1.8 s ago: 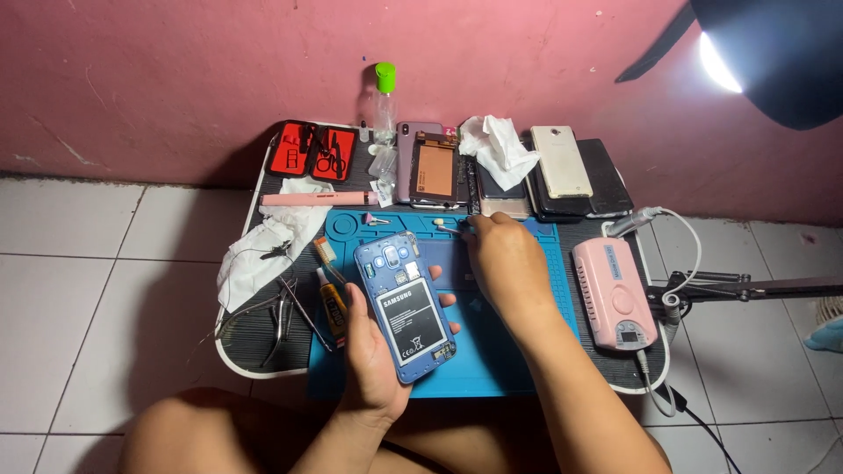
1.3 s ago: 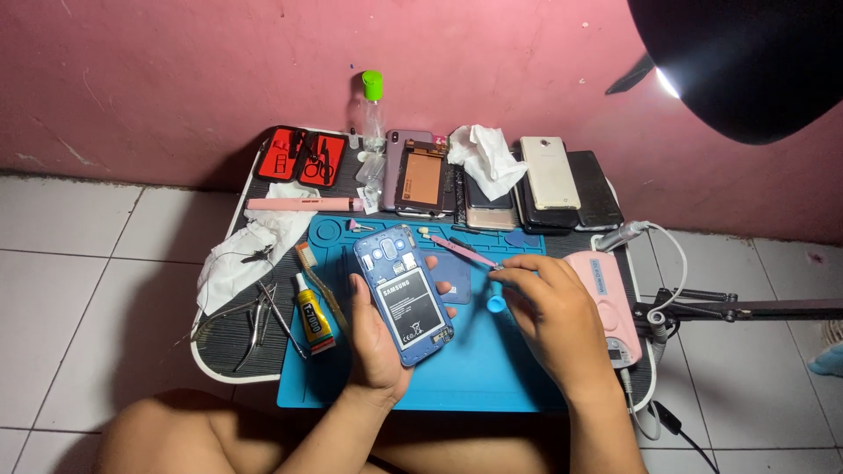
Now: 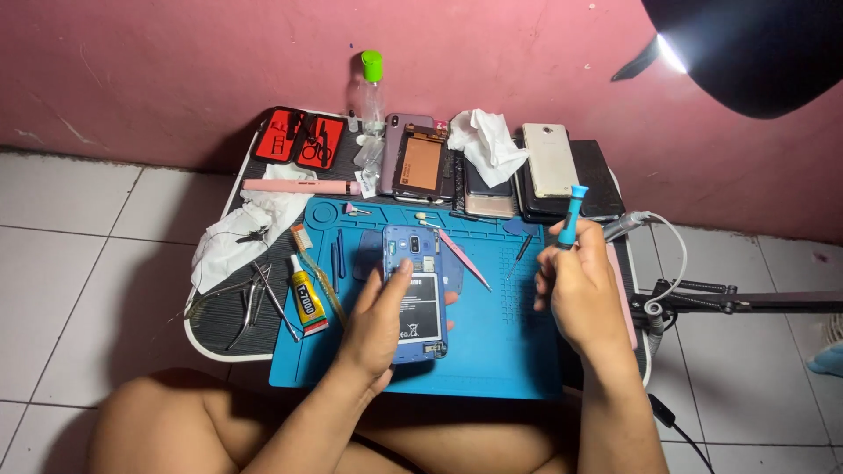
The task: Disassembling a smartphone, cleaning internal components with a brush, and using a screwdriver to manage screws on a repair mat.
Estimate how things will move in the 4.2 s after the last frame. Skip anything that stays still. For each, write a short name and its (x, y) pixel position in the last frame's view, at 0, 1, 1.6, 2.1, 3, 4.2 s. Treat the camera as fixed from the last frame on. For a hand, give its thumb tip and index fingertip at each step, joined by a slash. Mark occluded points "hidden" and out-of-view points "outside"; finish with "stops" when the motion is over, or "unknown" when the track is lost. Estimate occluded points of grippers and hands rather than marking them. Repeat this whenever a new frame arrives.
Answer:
blue Samsung smartphone with exposed battery: (415, 292) (440, 319) stops
light blue screwdriver: (570, 224) (587, 301) (577, 311) (585, 309) (589, 316) (708, 344)
small black screwdriver: (523, 249) (523, 249) (523, 249) (523, 249) (523, 249) (514, 220)
left hand: (407, 262)/(422, 265) (531, 324)/(523, 283) (520, 311)/(528, 302) (504, 320)/(511, 280) (522, 324)/(523, 297) (504, 215)/(498, 200)
right hand: (556, 252)/(550, 232) (580, 300)/(566, 289) (565, 312)/(553, 301) (577, 315)/(564, 300) (582, 321)/(568, 305) (700, 335)/(685, 322)

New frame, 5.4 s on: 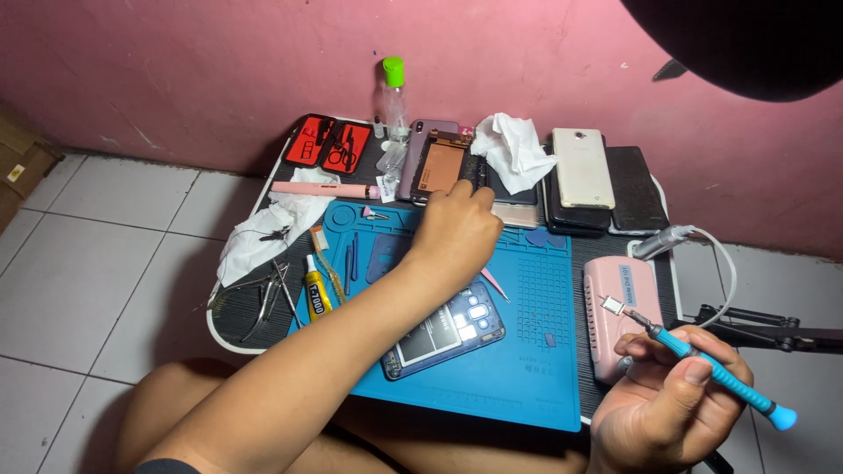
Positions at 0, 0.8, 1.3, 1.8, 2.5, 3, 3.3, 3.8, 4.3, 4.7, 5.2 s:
blue Samsung smartphone with exposed battery: (441, 329) (441, 329) (441, 329) (441, 329) (412, 326) (414, 327) (401, 330) (446, 297) stops
light blue screwdriver: (711, 369) (669, 371) (604, 351) (628, 363) (720, 375) (654, 340) (654, 340) (622, 335) (607, 337) (604, 338) (594, 336)
pink tweezers: (491, 279) (488, 252) (296, 283) (301, 274) (296, 294) stops
left hand: (476, 228)/(481, 235) (473, 247)/(469, 242) (293, 309)/(291, 285) (304, 291)/(300, 285) (511, 380)/(504, 325) (522, 367)/(515, 314) (519, 335)/(507, 319) (509, 336)/(502, 333) (503, 330)/(496, 326) (502, 332)/(496, 330) (495, 329)/(490, 324)
right hand: (699, 356)/(688, 338) (679, 371)/(659, 351) (591, 336)/(585, 319) (615, 349)/(604, 330) (674, 350)/(712, 339) (615, 330)/(756, 328) (618, 330)/(725, 327) (603, 337)/(700, 328) (574, 338)/(693, 333) (573, 337)/(692, 337) (565, 334)/(672, 332)

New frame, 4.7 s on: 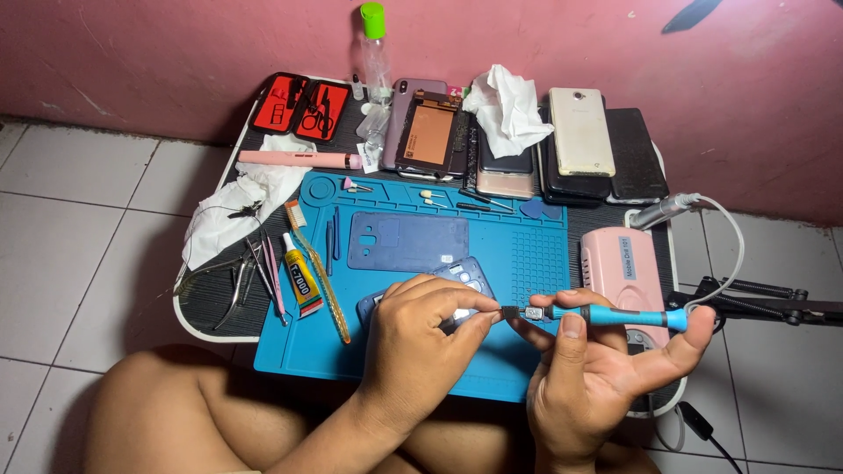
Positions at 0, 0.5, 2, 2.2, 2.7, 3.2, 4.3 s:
blue Samsung smartphone with exposed battery: (445, 283) (445, 283) (444, 290) (462, 294) stops
light blue screwdriver: (606, 316) (597, 314) (615, 312) (583, 298) (573, 293) (565, 291) (560, 288)
left hand: (500, 313)/(494, 311) (492, 310)/(487, 305) (456, 264)/(462, 255) (453, 269)/(463, 256) (461, 295)/(451, 247) (465, 296)/(462, 253) (466, 300)/(463, 256)
right hand: (574, 316)/(699, 314) (565, 313)/(679, 309) (595, 302)/(690, 315) (558, 291)/(656, 303) (552, 290)/(629, 294) (541, 288)/(611, 295) (536, 286)/(612, 293)

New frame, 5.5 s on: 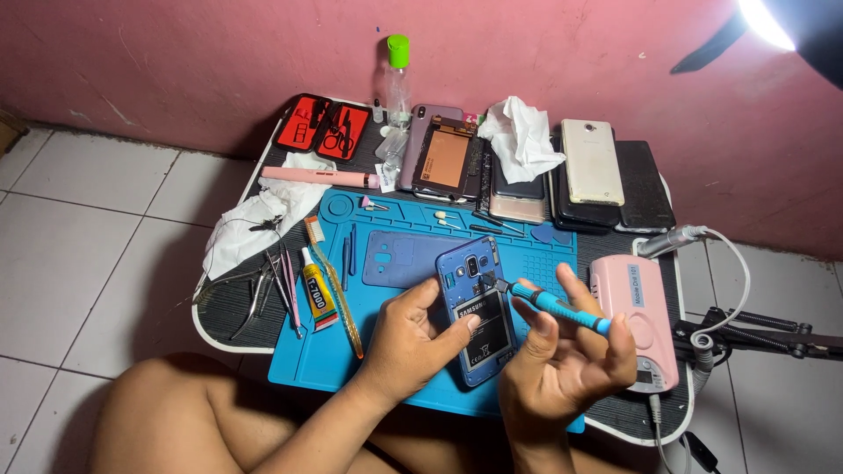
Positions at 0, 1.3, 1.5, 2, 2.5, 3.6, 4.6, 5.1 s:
light blue screwdriver: (560, 308) (515, 289) (536, 297) (527, 293) (528, 290) (536, 296) (528, 286) (526, 286)
right hand: (547, 320)/(612, 322) (531, 308)/(597, 338) (539, 320)/(565, 304) (528, 310)/(571, 317) (526, 304)/(581, 324) (533, 316)/(564, 296) (521, 302)/(569, 310) (520, 305)/(552, 306)

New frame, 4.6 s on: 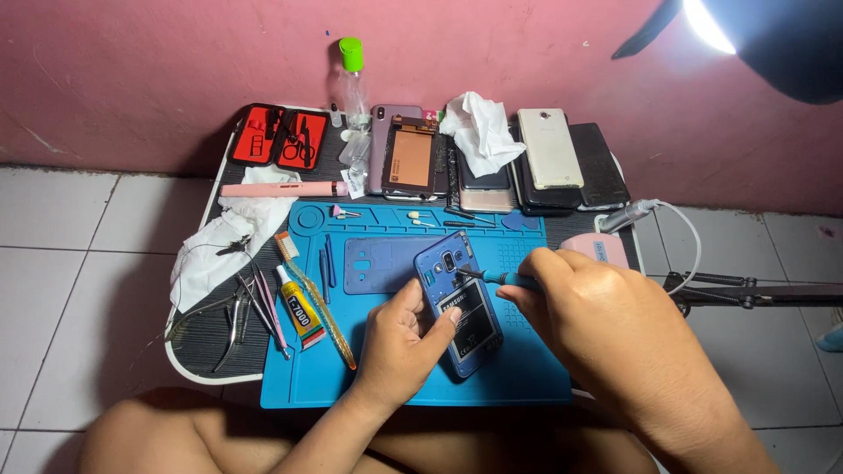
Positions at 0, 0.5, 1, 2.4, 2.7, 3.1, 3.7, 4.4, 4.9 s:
blue Samsung smartphone with exposed battery: (458, 304) (458, 305) (460, 304) (458, 308) (448, 313) (439, 312) (437, 314) (439, 319) (430, 327)
light blue screwdriver: (511, 279) (509, 279) (505, 275) (644, 316) (610, 333) (598, 327) (588, 322) (611, 313) (560, 274)
left hand: (459, 313)/(457, 282) (460, 313)/(455, 276) (459, 311)/(456, 285) (466, 303)/(442, 268) (459, 308)/(432, 262) (444, 305)/(426, 262) (441, 305)/(419, 260) (441, 307)/(431, 249) (430, 286)/(430, 254)
right hand: (506, 295)/(551, 297) (506, 298)/(536, 295) (504, 288)/(543, 293) (610, 315)/(669, 301) (577, 330)/(667, 328) (571, 326)/(651, 321) (563, 320)/(635, 315) (581, 303)/(673, 305) (540, 265)/(614, 250)

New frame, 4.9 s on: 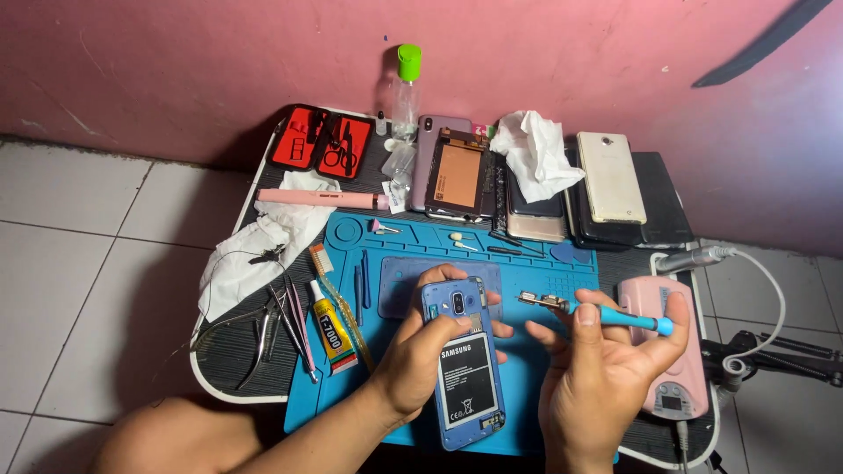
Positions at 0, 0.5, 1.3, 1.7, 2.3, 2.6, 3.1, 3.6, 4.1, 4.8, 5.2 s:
light blue screwdriver: (611, 317) (592, 318) (577, 321) (583, 323) (569, 333) (570, 335) (571, 335) (599, 335) (587, 329) stops
left hand: (467, 317)/(467, 280) (469, 322)/(484, 282) (485, 306)/(480, 302) (476, 297)/(482, 299) (468, 292)/(478, 292) (468, 293)/(481, 294) (471, 295)/(482, 293) (421, 291)/(478, 273) (427, 290)/(484, 273) stops
right hand: (591, 306)/(674, 297) (564, 314)/(654, 301) (548, 320)/(622, 305) (553, 322)/(629, 310) (537, 332)/(603, 349) (537, 332)/(605, 351) (538, 329)/(607, 354) (565, 320)/(686, 337) (555, 320)/(633, 331) stops

